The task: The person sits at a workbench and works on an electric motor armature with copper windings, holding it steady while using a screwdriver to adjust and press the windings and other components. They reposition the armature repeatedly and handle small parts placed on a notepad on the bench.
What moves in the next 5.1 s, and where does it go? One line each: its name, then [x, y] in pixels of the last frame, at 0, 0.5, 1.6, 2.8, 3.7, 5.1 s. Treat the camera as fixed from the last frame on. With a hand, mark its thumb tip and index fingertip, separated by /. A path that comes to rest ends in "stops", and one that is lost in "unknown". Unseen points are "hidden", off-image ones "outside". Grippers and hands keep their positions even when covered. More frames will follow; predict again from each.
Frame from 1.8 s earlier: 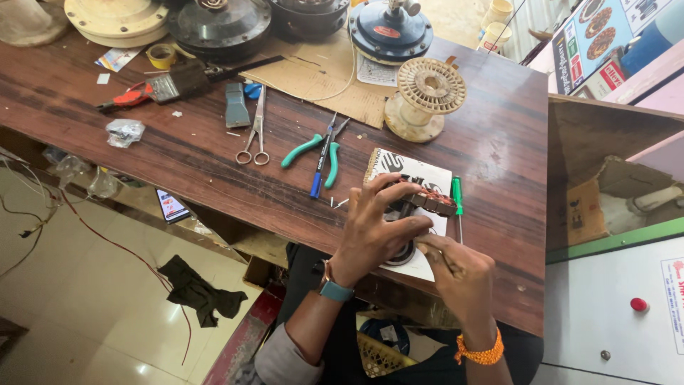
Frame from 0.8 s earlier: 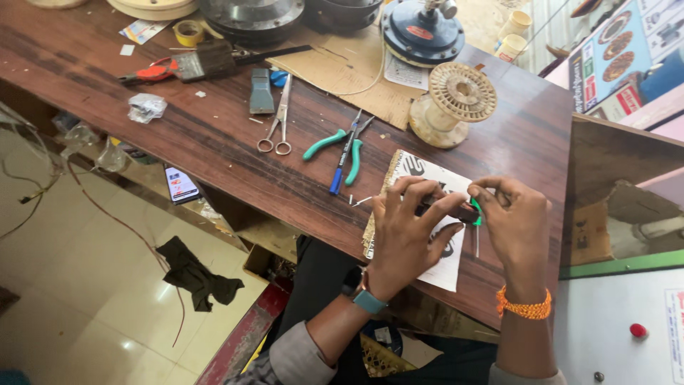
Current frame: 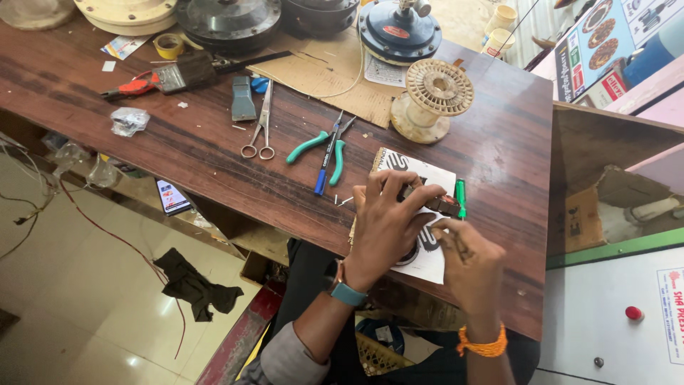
left hand: [434, 219]/[441, 194] [428, 221]/[416, 217] [436, 218]/[433, 192] [436, 218]/[430, 188] [429, 224]/[419, 218] [432, 223]/[440, 202]
right hand: [436, 230]/[440, 221] [446, 227]/[447, 220] [448, 224]/[446, 213] [444, 170]/[451, 166] [435, 238]/[435, 227] [427, 240]/[428, 231]

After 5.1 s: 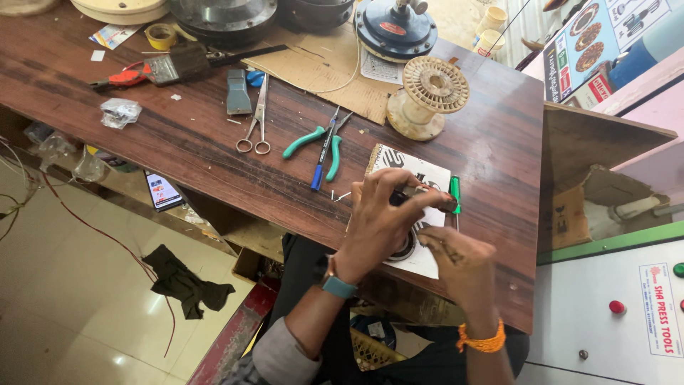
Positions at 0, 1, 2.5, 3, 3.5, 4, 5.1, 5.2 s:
left hand: [429, 217]/[437, 196] [432, 211]/[421, 181] [419, 205]/[410, 203] [435, 210]/[430, 183] [429, 218]/[433, 189] [431, 228]/[432, 213] [441, 219]/[434, 184] [439, 213]/[435, 187]
right hand: [424, 235]/[424, 226] [436, 168]/[438, 164] [436, 178]/[440, 172] [455, 184]/[460, 180] [436, 225]/[435, 217] [418, 241]/[418, 232] [451, 170]/[459, 168] [466, 187]/[472, 183]

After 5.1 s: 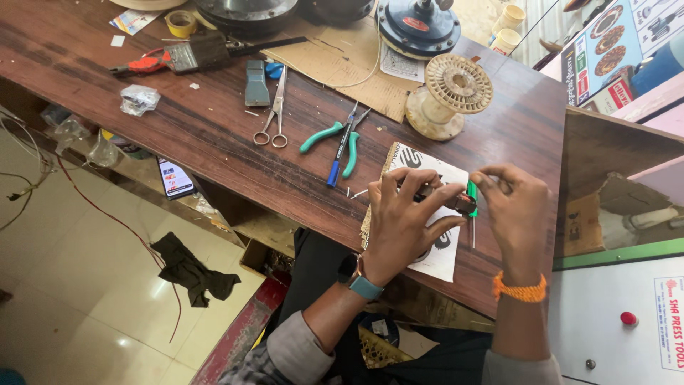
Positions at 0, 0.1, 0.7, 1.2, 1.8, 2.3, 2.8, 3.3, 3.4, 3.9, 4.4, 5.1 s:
left hand: [463, 224]/[457, 189] [461, 218]/[458, 192] [454, 216]/[457, 192] [447, 225]/[438, 218] [438, 209]/[429, 208] [462, 216]/[457, 190] [457, 218]/[458, 193] [454, 226]/[445, 217] [448, 218]/[435, 214] [455, 217]/[446, 197] [458, 218]/[459, 190] [461, 234]/[463, 219]
right hand: [474, 174]/[481, 172] [488, 193]/[494, 189] [451, 228]/[454, 220] [455, 241]/[458, 231] [455, 183]/[459, 178] [483, 206]/[482, 195] [465, 223]/[465, 212] [457, 240]/[458, 234] [467, 225]/[468, 221] [460, 171]/[466, 167] [484, 216]/[486, 209] [455, 248]/[458, 236]

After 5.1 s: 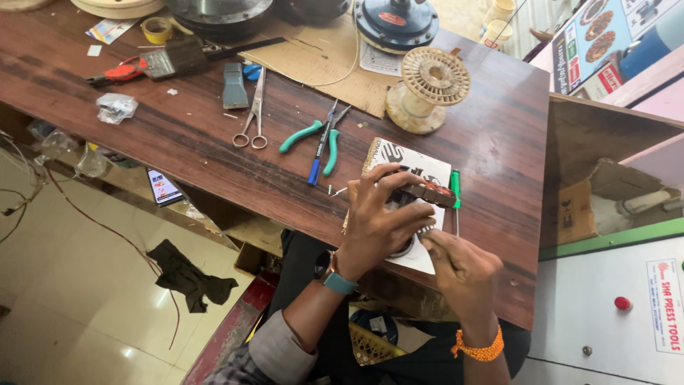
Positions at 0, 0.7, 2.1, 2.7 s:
left hand: [432, 224]/[431, 209] [413, 202]/[401, 201] [428, 216]/[431, 182] [419, 207]/[406, 206]
right hand: [427, 238]/[430, 227] [422, 167]/[428, 160] [442, 221]/[438, 210] [436, 216]/[440, 207]

